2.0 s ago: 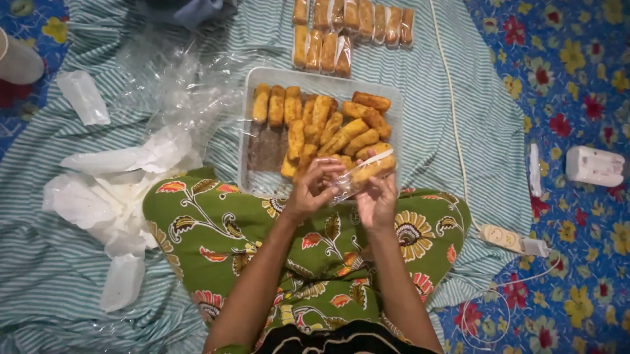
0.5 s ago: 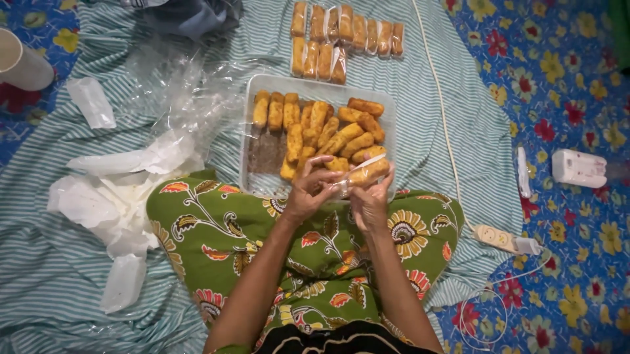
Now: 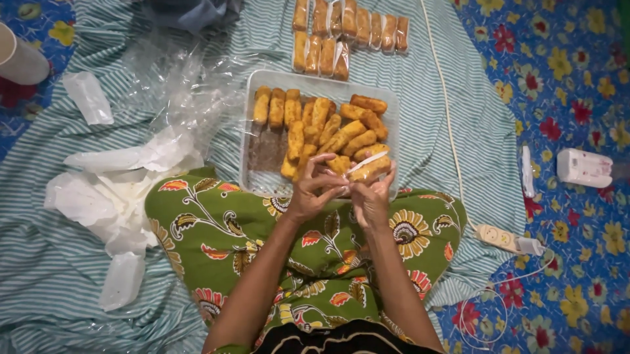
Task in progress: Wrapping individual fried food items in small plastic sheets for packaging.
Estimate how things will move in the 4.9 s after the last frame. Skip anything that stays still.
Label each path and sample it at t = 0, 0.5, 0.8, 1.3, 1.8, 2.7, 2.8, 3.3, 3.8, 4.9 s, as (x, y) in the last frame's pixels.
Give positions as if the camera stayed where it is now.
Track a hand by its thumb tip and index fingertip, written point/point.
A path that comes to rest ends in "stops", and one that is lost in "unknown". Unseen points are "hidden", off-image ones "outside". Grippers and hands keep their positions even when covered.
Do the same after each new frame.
right hand: (350, 189)/(393, 165) (350, 182)/(395, 163) (355, 181)/(400, 161) (349, 183)/(398, 161) (353, 186)/(404, 167) (348, 184)/(397, 164) (350, 184)/(398, 165) (354, 177)/(402, 157) (349, 179)/(397, 150) (373, 170)/(369, 163)

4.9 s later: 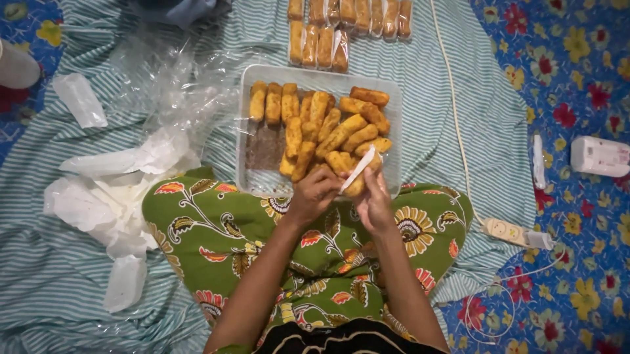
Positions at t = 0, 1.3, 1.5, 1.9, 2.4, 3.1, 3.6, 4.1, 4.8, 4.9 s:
fried roll in clear plastic wrapper: (362, 173) (352, 183) (348, 188) (344, 193) (345, 194) (335, 191) (346, 195) (358, 196) (364, 196) (363, 193)
left hand: (342, 186)/(342, 189) (330, 171)/(330, 159) (332, 175)/(332, 159) (333, 181)/(340, 175) (331, 172)/(332, 171) (330, 171)/(328, 174) (338, 182)/(339, 182) (330, 172)/(327, 171) (321, 179)/(318, 183) (322, 179)/(319, 182)
right hand: (371, 170)/(367, 162) (341, 201)/(355, 170) (337, 218)/(356, 174) (336, 224)/(350, 178) (340, 223)/(340, 178) (339, 219)/(331, 174) (341, 228)/(344, 186) (349, 228)/(356, 185) (355, 223)/(360, 193) (355, 223)/(360, 193)

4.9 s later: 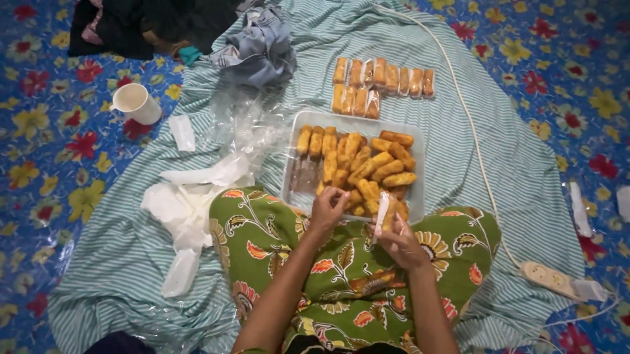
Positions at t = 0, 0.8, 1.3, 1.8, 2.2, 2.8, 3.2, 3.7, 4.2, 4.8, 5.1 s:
fried roll in clear plastic wrapper: (387, 212) (390, 187) (378, 190) (375, 193) (376, 195) (373, 198) (374, 197) (376, 190) (377, 189) (392, 187) (388, 189)
left hand: (351, 197)/(348, 201) (361, 179)/(360, 170) (372, 181)/(368, 167) (367, 175)/(366, 174) (369, 179)/(368, 170) (357, 177)/(358, 176) (364, 180)/(366, 175) (365, 177)/(363, 168) (364, 177)/(360, 167) (375, 195)/(380, 188) (366, 195)/(380, 182)
right hand: (379, 238)/(385, 213) (379, 208)/(388, 179) (372, 213)/(375, 181) (368, 214)/(367, 186) (370, 220)/(371, 190) (369, 219)/(375, 189) (365, 222)/(374, 189) (366, 211)/(374, 177) (368, 209)/(375, 177) (404, 188)/(397, 172) (402, 190)/(395, 175)

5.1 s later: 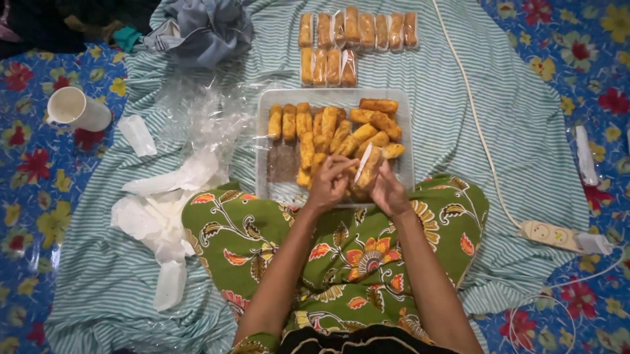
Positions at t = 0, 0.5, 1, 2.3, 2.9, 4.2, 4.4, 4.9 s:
fried roll in clear plastic wrapper: (369, 167) (370, 165) (375, 160) (365, 166) (356, 178) (365, 174) (362, 172) (362, 169)
left hand: (345, 178)/(358, 163) (345, 177)/(355, 171) (348, 179)/(355, 174) (345, 168)/(345, 166) (345, 166)/(344, 156) (295, 148)/(295, 140) (230, 139)/(229, 136) (155, 174)/(150, 175)
right hand: (384, 166)/(376, 148) (387, 165)/(376, 149) (395, 159)/(379, 145) (388, 163)/(371, 147) (373, 172)/(361, 155) (392, 175)/(374, 163) (389, 171)/(369, 159) (390, 163)/(375, 158)

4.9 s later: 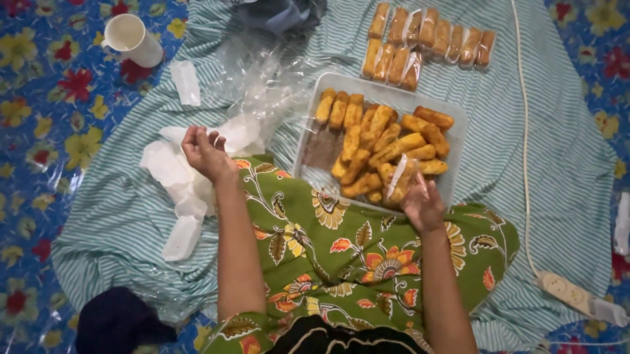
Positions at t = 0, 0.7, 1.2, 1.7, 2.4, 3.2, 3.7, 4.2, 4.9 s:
fried roll in clear plastic wrapper: (402, 180) (403, 181) (402, 181) (401, 177) (402, 180) (390, 187) (389, 188) stops
left hand: (200, 130)/(195, 129) (268, 134)/(266, 130) (380, 173)/(379, 167) (389, 179)/(390, 176) (391, 184)/(390, 176) (387, 179)/(383, 157) (383, 174)/(383, 167) (390, 178)/(385, 165) (381, 169)/(380, 166)
right hand: (433, 182)/(418, 173) (432, 182)/(414, 165) (431, 185)/(415, 167) (429, 180)/(410, 159) (429, 181)/(412, 161) (396, 192)/(398, 166) (392, 195)/(392, 165) (392, 195)/(391, 165) (387, 202)/(387, 171)

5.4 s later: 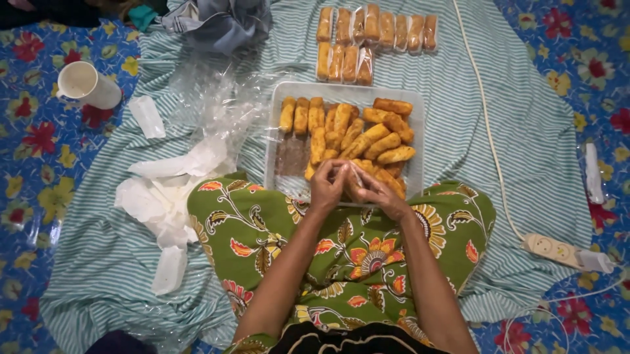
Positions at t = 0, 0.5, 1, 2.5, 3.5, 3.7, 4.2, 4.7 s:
fried roll in clear plastic wrapper: (354, 183) (353, 183) (358, 182) (359, 182) (369, 155) (363, 149) (359, 142) (405, 56)
left hand: (351, 168)/(349, 164) (349, 167)/(348, 165) (349, 169)/(350, 161) (349, 169)/(350, 163) (360, 174)/(350, 157) (357, 172)/(347, 154) (354, 164)/(345, 148) (349, 159)/(345, 149)
right hand: (359, 195)/(355, 169) (358, 198)/(353, 170) (363, 187)/(356, 160) (365, 183)/(353, 161) (371, 162)/(374, 142) (365, 155)/(370, 139) (357, 145)/(362, 133) (408, 58)/(410, 45)

